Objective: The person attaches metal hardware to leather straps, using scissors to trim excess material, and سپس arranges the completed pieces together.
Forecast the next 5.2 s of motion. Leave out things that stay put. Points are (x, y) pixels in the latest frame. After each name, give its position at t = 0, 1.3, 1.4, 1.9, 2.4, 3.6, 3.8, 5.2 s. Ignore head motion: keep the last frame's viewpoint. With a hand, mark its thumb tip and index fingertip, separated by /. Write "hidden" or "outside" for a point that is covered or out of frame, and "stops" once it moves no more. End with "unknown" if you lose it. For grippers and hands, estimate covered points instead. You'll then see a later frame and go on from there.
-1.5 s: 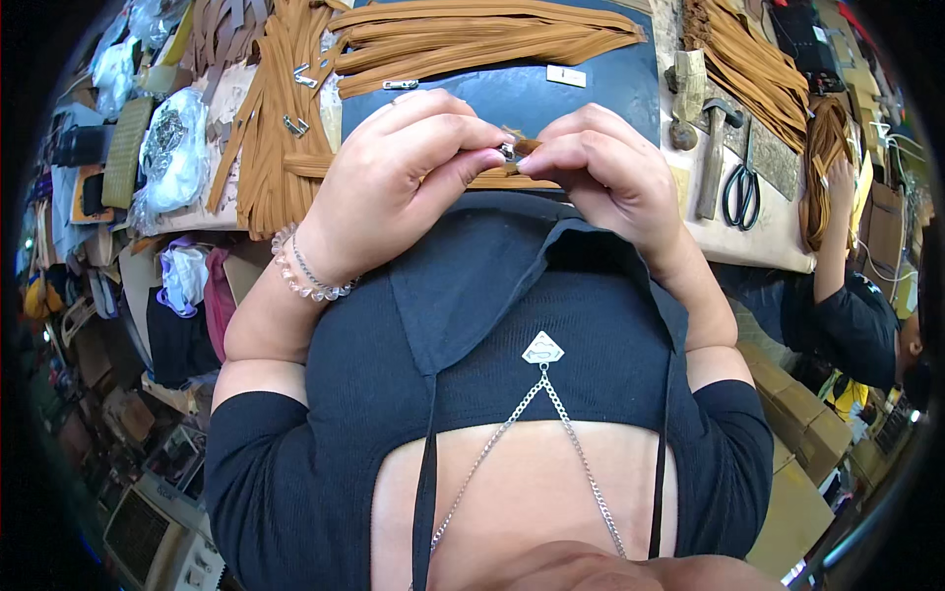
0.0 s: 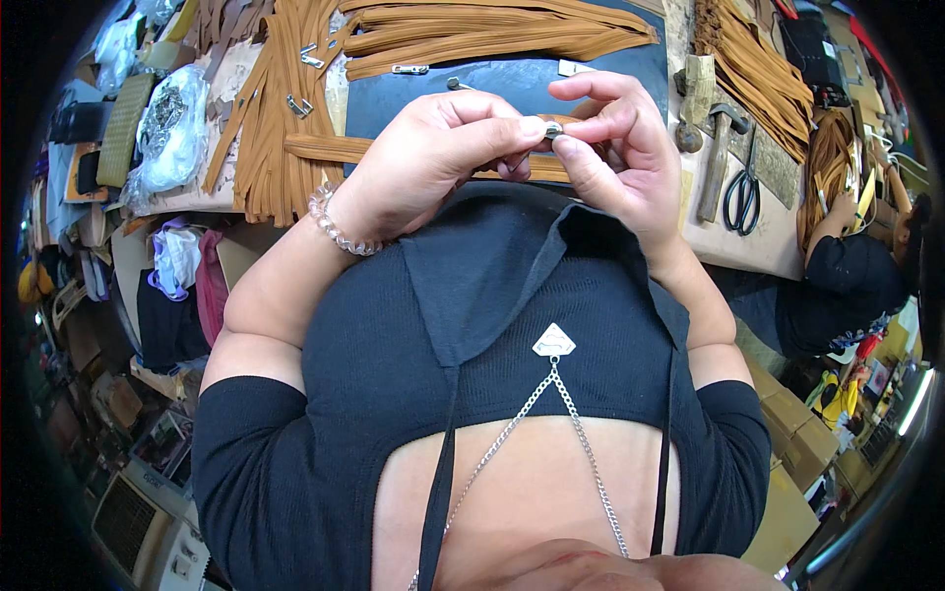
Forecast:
tan zipper tape: (561, 123) (555, 128) (555, 128) (550, 129) (551, 128) (564, 145) (561, 140) (548, 138)
silver zipper slider: (552, 131) (536, 134) (539, 138) (537, 133) (547, 141) (551, 154) (547, 150) (534, 152)
left hand: (525, 129)/(533, 146) (520, 140)/(524, 140) (521, 143)/(524, 140) (525, 153)/(517, 138) (533, 162)/(531, 131) (536, 178)/(524, 158) (536, 172)/(522, 148) (512, 166)/(503, 146)
right hand: (557, 147)/(573, 134) (550, 152)/(600, 160) (549, 153)/(602, 164) (550, 157)/(605, 165) (552, 147)/(591, 140) (565, 167)/(610, 179) (568, 159)/(599, 167) (546, 162)/(579, 164)

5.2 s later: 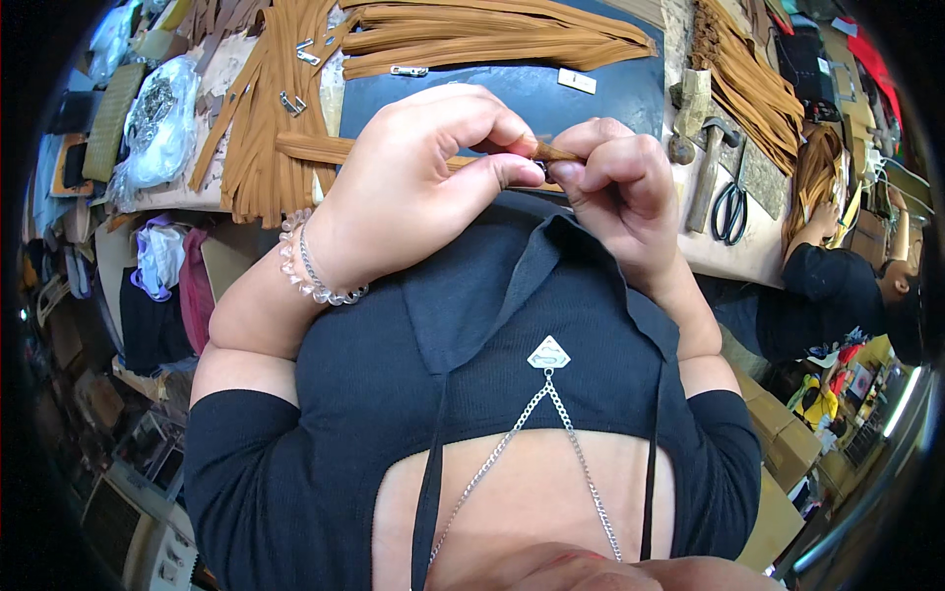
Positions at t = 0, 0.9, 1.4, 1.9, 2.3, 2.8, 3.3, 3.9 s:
tan zipper tape: (555, 152) (570, 126) (572, 122) (551, 121) (550, 122) hidden hidden (499, 124)
silver zipper slider: (540, 165) (553, 142) (560, 136) (554, 130) (555, 136) hidden hidden hidden
left hand: (518, 178)/(510, 158) (533, 165)/(531, 141) (524, 160)/(533, 132) (522, 155)/(518, 141) (522, 157)/(518, 145) (513, 150)/(519, 139) (490, 126)/(506, 125) (486, 109)/(491, 115)
right hand: (551, 176)/(585, 180) (560, 142)/(594, 131) (560, 149)/(587, 134) (525, 193)/(540, 159) (536, 179)/(547, 172) (523, 160)/(535, 158) (516, 135)/(533, 141) (503, 139)/(517, 154)

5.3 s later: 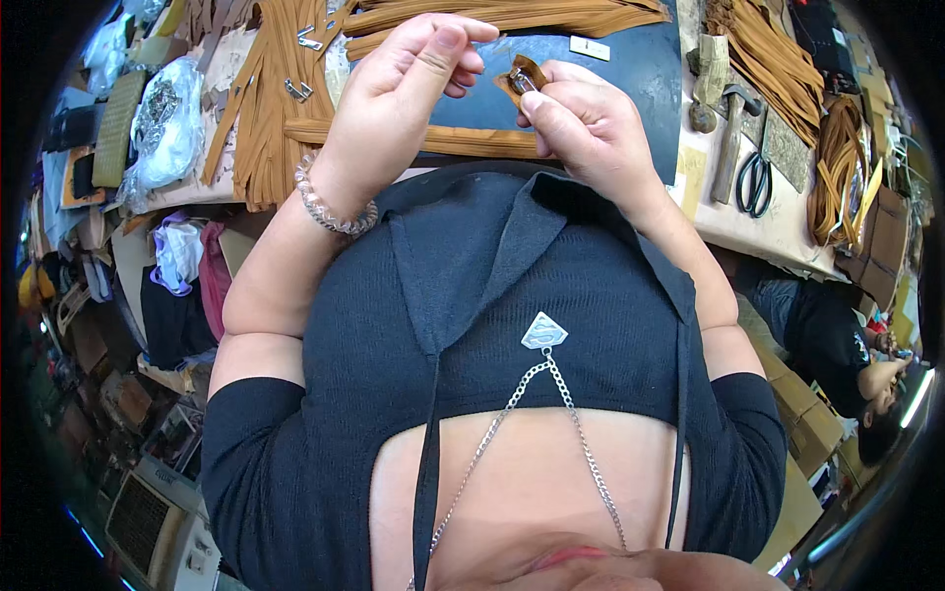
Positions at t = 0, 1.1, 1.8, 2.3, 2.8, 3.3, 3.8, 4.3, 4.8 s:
tan zipper tape: (520, 80) (513, 81) (515, 80) (514, 82) (513, 83) (501, 76) (545, 128) (579, 3) (445, 81)
silver zipper slider: (523, 84) (497, 79) (514, 83) (505, 82) (497, 81) (521, 98) (522, 137) hidden hidden
left hand: (452, 37)/(497, 34) (494, 70)/(497, 70) (472, 59)/(504, 54) (491, 79)/(507, 76) (490, 79)/(493, 76) (380, 6)/(399, 2) outside (397, 58)/(412, 21) (417, 60)/(407, 36)
right hand: (527, 104)/(532, 132) (504, 103)/(515, 111) (525, 105)/(529, 120) (513, 97)/(516, 102) (502, 105)/(506, 114) (531, 112)/(547, 133) (569, 89)/(607, 59) (847, 97)/(862, 69) (651, 82)/(659, 71)

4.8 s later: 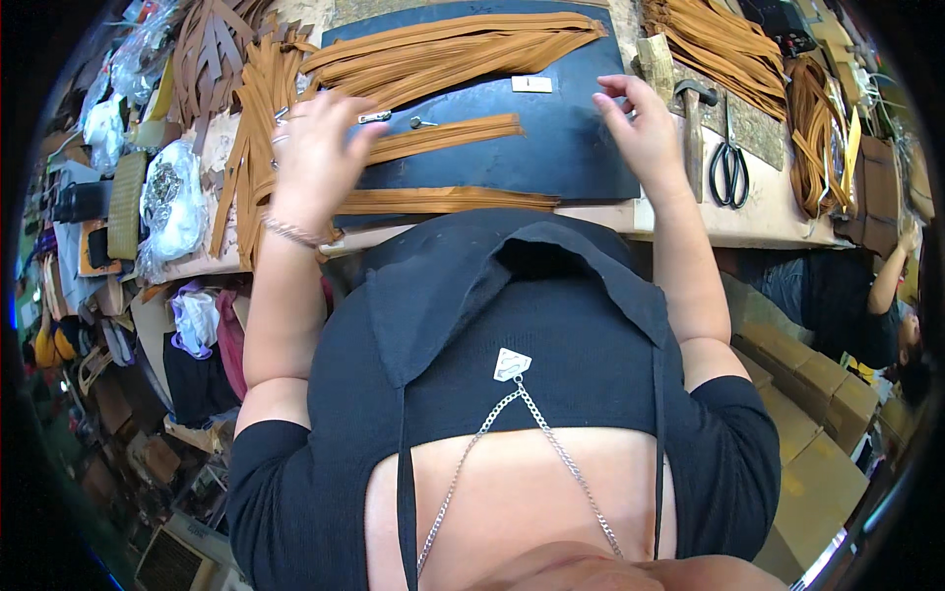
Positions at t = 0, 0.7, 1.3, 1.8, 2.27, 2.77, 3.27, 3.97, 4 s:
tan zipper tape: (406, 143) (339, 156) (381, 158) (380, 164) (383, 168) (388, 171) (397, 169) stops
black scissors: (728, 154) (725, 158) (564, 141) (504, 143) (509, 142) (517, 149) (708, 113) (735, 170) (735, 170)
left hand: (378, 129)/(366, 108) (479, 108)/(474, 101) (420, 101)/(423, 102) (420, 96)/(420, 109) (422, 96)/(426, 106) (436, 110)/(436, 118) (497, 82)/(500, 48) outside outside
right hand: (597, 102)/(604, 88) (721, 188)/(736, 181) (594, 188)/(566, 157) (538, 211)/(529, 164) (531, 210)/(536, 171) (533, 214)/(535, 179) (692, 133)/(692, 117) (719, 128)/(728, 124) (707, 109)/(714, 104)

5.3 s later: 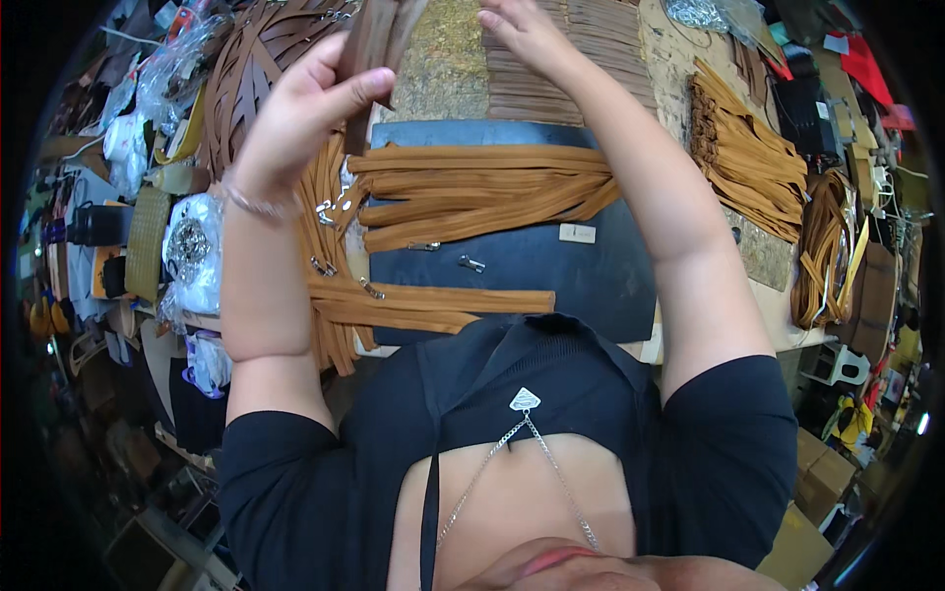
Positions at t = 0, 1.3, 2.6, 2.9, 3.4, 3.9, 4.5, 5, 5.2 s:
brown leather strip: (363, 74) (534, 307) (514, 297) (520, 305) (514, 314) (512, 310) (545, 313) (540, 333) (539, 332)
brown leather strip: (402, 30) (429, 185) stops
small rectangular card template: (577, 233) (577, 233) (577, 233) (577, 233) (567, 223) (549, 268) (521, 300) (517, 309) (518, 308)
left hand: (389, 76)/(399, 51) (544, 283)/(537, 256) (510, 308)/(519, 258) (522, 325)/(513, 248) (514, 319)/(505, 254) (512, 314)/(499, 243) (516, 330)/(504, 257) (510, 339)/(492, 301) (507, 338)/(498, 306)
right hand: (478, 30)/(480, 10) (545, 303)/(527, 280) (519, 322)/(522, 301) (526, 330)/(531, 307) (582, 241)/(586, 221) (546, 298)/(548, 264) (525, 324)/(549, 290) (534, 339)/(547, 321) (537, 339)/(546, 327)

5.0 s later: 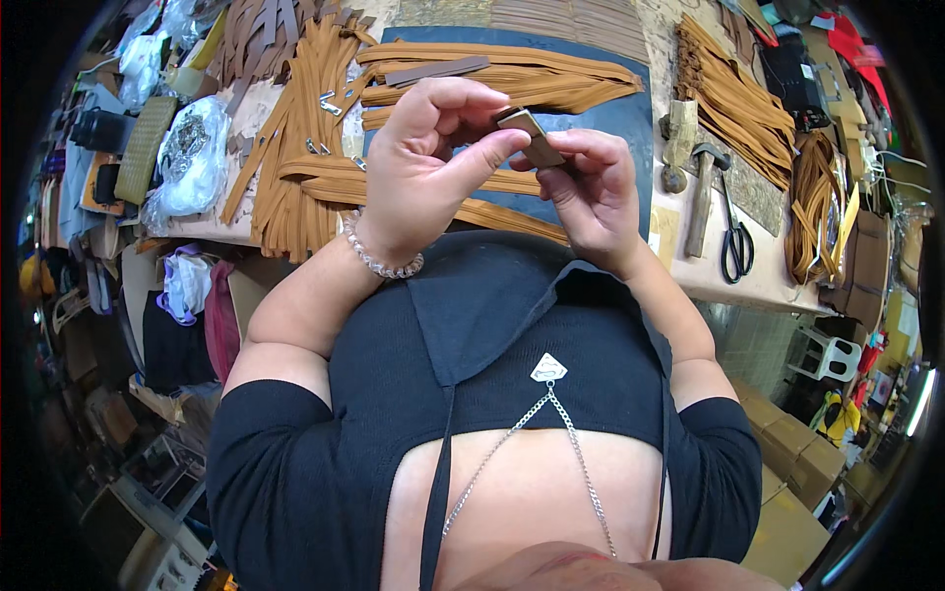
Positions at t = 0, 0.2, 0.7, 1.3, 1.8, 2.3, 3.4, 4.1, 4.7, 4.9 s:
black scissors: (734, 230) (734, 230) (734, 230) (734, 230) (734, 230) (728, 233) (591, 224) (586, 222) (593, 213) (618, 172)
brown leather strip: (543, 151) (542, 149) (547, 150) (555, 149) (528, 182) (546, 136) (554, 150) (559, 155) stops
small rectangular card template: (520, 126) (521, 124) (525, 125) (528, 123) (532, 181) (524, 155) (534, 166) (537, 168) (537, 179) (541, 200)
left hand: (513, 148)/(498, 97) (510, 149)/(503, 106) (518, 155)/(513, 113) (527, 152)/(514, 100) (517, 189)/(532, 166) (518, 158)/(519, 164) (532, 164)/(532, 172) (533, 165)/(536, 173) (532, 179)/(535, 176) (543, 204)/(553, 172)
right hand: (535, 180)/(550, 140) (538, 176)/(550, 142) (545, 175)/(557, 144) (552, 172)/(568, 136) (540, 196)/(544, 183) (728, 263)/(740, 249) (581, 254)/(588, 248) (577, 254)/(585, 243) (581, 243)/(586, 245) (573, 205)/(584, 191)

